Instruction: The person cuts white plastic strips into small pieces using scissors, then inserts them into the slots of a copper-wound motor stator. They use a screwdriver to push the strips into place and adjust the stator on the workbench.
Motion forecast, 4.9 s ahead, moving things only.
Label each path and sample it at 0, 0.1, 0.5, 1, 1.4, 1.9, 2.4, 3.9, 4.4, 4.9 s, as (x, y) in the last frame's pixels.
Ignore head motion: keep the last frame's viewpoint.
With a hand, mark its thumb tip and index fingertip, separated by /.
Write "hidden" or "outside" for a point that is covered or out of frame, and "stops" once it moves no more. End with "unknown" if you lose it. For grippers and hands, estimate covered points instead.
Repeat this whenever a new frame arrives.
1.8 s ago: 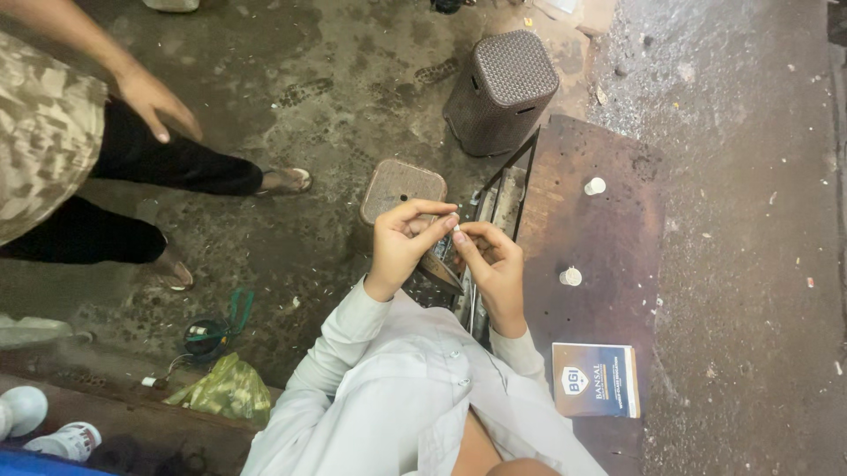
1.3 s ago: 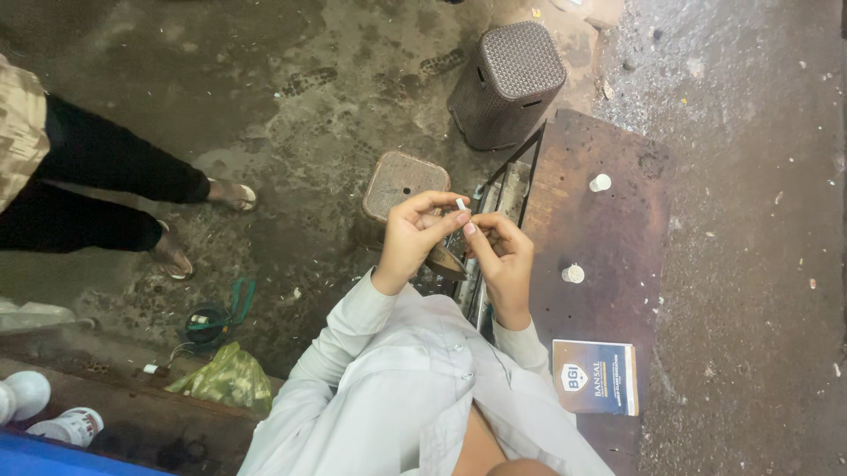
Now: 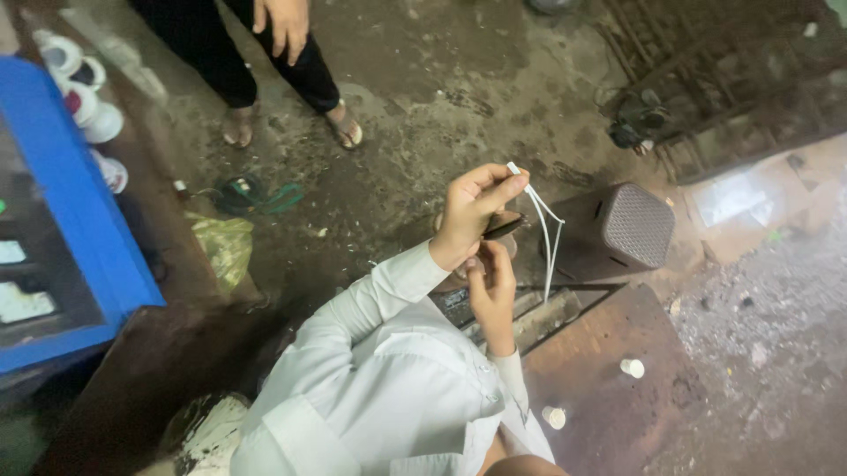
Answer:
large metal scissors: (498, 233) (488, 220) (501, 234) (496, 397) (447, 460) (473, 452) (480, 451) (496, 455) (502, 462) (509, 443)
long white plastic strip: (548, 235) (540, 230) (545, 235) (677, 442) outside outside outside outside outside outside
short white plastic strip piece: (515, 171) (506, 160) (529, 172) (671, 375) (512, 451) (494, 432) (498, 432) hidden hidden hidden
left hand: (518, 182)/(523, 178) (512, 171)/(517, 168) (528, 183)/(537, 180) (649, 383)/(661, 388) (511, 457)/(508, 459) (492, 439)/(489, 437) (495, 438)/(492, 437) unknown
right hand: (471, 261)/(479, 241) (471, 258)/(479, 232) (474, 258)/(482, 240) (450, 398)/(460, 391) (404, 447)/(395, 420) (430, 422)/(432, 414) (446, 423)/(446, 413) (495, 426)/(476, 424) (474, 428)/(465, 440) outside

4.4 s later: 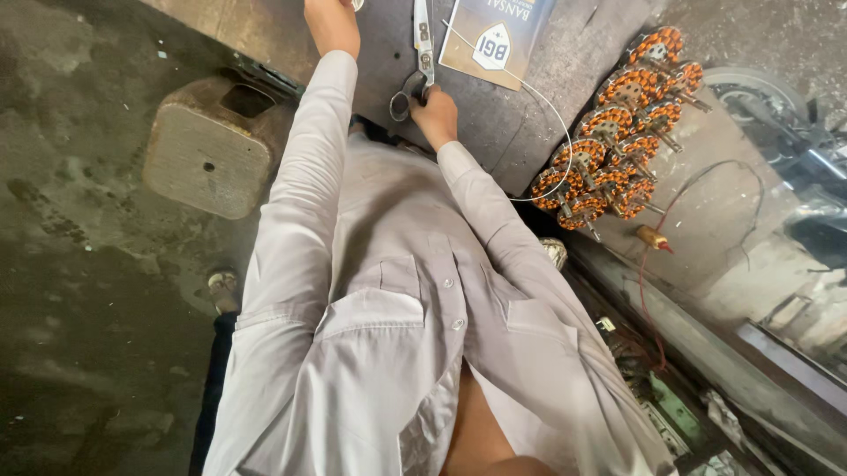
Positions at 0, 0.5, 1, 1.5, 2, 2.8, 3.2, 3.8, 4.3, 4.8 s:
large metal scissors: (423, 56) (397, 48) stops
long white plastic strip: (553, 111) (557, 120) (514, 86) (501, 193) (489, 295) (324, 439) outside outside outside outside
short white plastic strip piece: hidden hidden hidden hidden hidden (253, 370) (230, 435) (230, 474) (246, 466) (239, 442)
right hand: (403, 87)/(421, 87) (489, 80)/(504, 64) (489, 59)/(492, 52) (533, 21)/(530, 18) (412, 118)/(413, 108) (287, 295)/(282, 289) (317, 341)/(314, 340) (327, 348)/(316, 352) (331, 335)/(322, 334) (335, 340)/(323, 348)

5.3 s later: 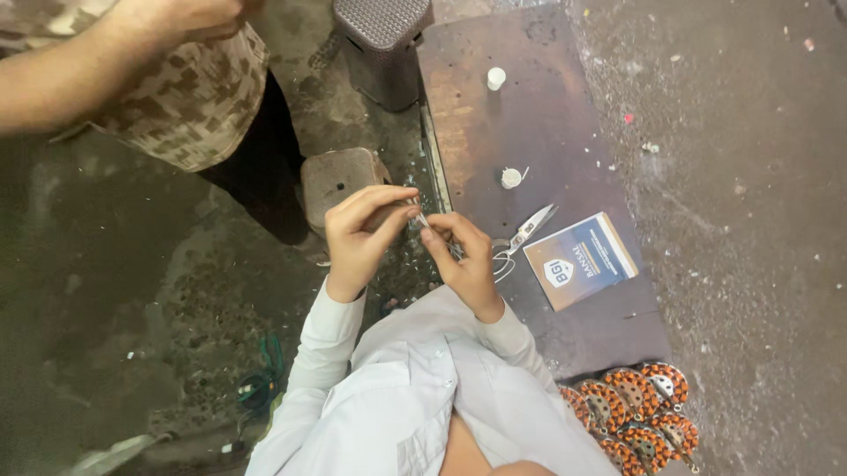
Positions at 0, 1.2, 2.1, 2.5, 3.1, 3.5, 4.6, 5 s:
large metal scissors: (519, 239) (519, 239) (519, 239) (519, 239) (526, 253) (525, 254) (500, 276) (475, 214)
long white plastic strip: (427, 226) (495, 217) (570, 211) (599, 181) (516, 212) (522, 222) (634, 193) (550, 128)
short white plastic strip piece: (412, 202) hidden (539, 169) (493, 152) (443, 151) (449, 155) (517, 156) (436, 158)
left hand: (405, 211)/(404, 190) (490, 205)/(492, 191) (542, 179)/(549, 177) (499, 162)/(507, 157) (452, 159)/(453, 160) (455, 162)/(459, 162) (522, 161)/(529, 159) (448, 163)/(448, 154)
right hand: (426, 232)/(426, 224) (493, 224)/(494, 220) (547, 218)/(559, 211) (480, 246)/(512, 252) (488, 248)/(501, 258) (497, 250)/(514, 263) (476, 300)/(483, 292) (457, 265)/(459, 240)

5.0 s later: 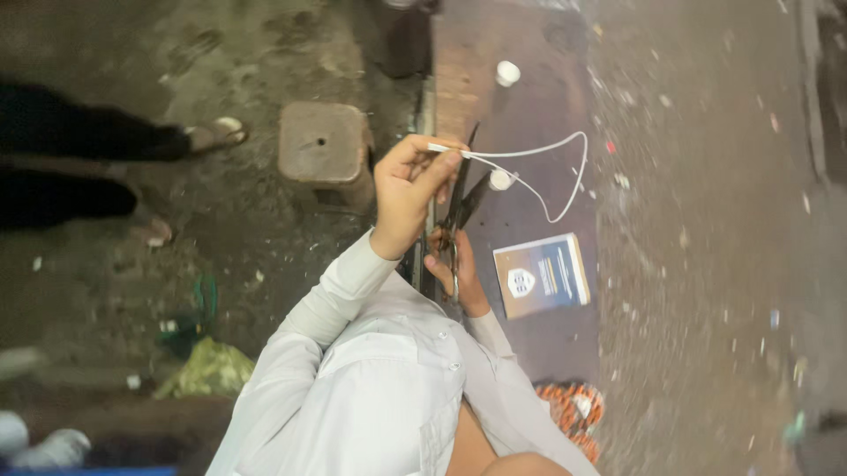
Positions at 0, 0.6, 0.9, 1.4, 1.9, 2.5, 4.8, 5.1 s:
large metal scissors: (457, 212) (316, 212) (347, 206) (420, 265) (470, 317) (486, 319) (492, 302) (492, 302)
long white plastic strip: (562, 152) (323, 150) (419, 146) (510, 271) (530, 350) (528, 358) (471, 376) (524, 332)
short white plastic strip piece: (439, 148) (258, 198) (298, 172) (409, 228) (486, 282) (492, 291) hidden (451, 359)
left hand: (450, 158)/(453, 148) (277, 199)/(269, 186) (311, 178)/(309, 164) (415, 240)/(421, 233) (488, 294)/(494, 289) (495, 298)/(495, 298) (449, 305)/(446, 306) (459, 345)/(454, 347)
right hand: (426, 259)/(434, 234) (339, 270)/(319, 229) (338, 252)/(348, 197) (368, 308)/(410, 266) (416, 330)/(451, 308) (437, 336)/(441, 324) (550, 323)/(551, 325) (539, 326)/(533, 319)

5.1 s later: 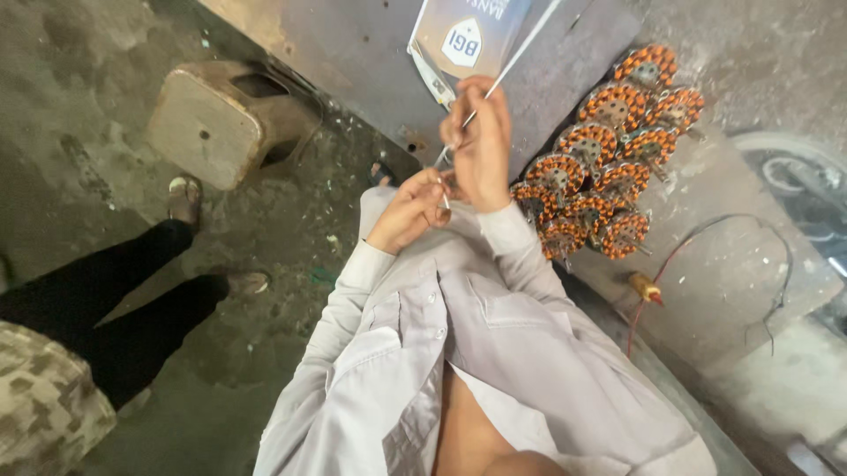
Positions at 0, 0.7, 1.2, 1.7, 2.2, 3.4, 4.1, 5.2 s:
long white plastic strip: (476, 108) (371, 226) (317, 184) (245, 232) (247, 223) (247, 264) (200, 250) (231, 265)
short white plastic strip piece: (446, 202) hidden hidden (54, 250) (76, 235) (70, 311) hidden hidden
left hand: (439, 184)/(438, 189) (302, 212)/(301, 205) (268, 234)/(257, 229) (85, 250)/outside (98, 237)/(43, 230) (85, 311)/(32, 307) (161, 259)/(125, 257) (181, 268)/(134, 280)
right hand: (479, 91)/(468, 90) (392, 95)/(355, 100) (274, 127)/(263, 143) (262, 226)/(256, 217) (258, 223)/(250, 213) (287, 249)/(276, 244) (217, 251)/(200, 237) (238, 253)/(223, 237)

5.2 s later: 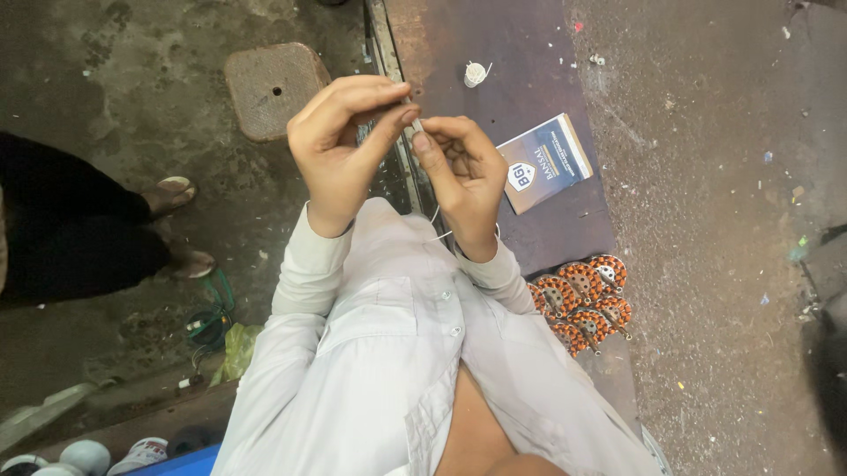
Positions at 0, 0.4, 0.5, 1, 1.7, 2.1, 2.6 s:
large metal scissors: (501, 198) (501, 198) (501, 198) (501, 198) (501, 204) (507, 206) (465, 199)
long white plastic strip: (423, 139) (424, 131) (429, 134) (476, 118) (480, 131) (518, 130) (577, 210)
short white plastic strip piece: hidden hidden (414, 119) (362, 88) (341, 70) (396, 56) (466, 128)
left hand: (408, 110)/(398, 85) (412, 123)/(407, 94) (419, 135)/(419, 108) (382, 99)/(379, 90) (352, 72)/(355, 68) (404, 61)/(410, 55) (473, 136)/(479, 131)
right hand: (421, 141)/(422, 124) (426, 138)/(428, 133) (430, 142)/(436, 136) (478, 212)/(502, 200) (462, 224)/(479, 228) (470, 226)/(474, 233) (421, 230)/(435, 213)

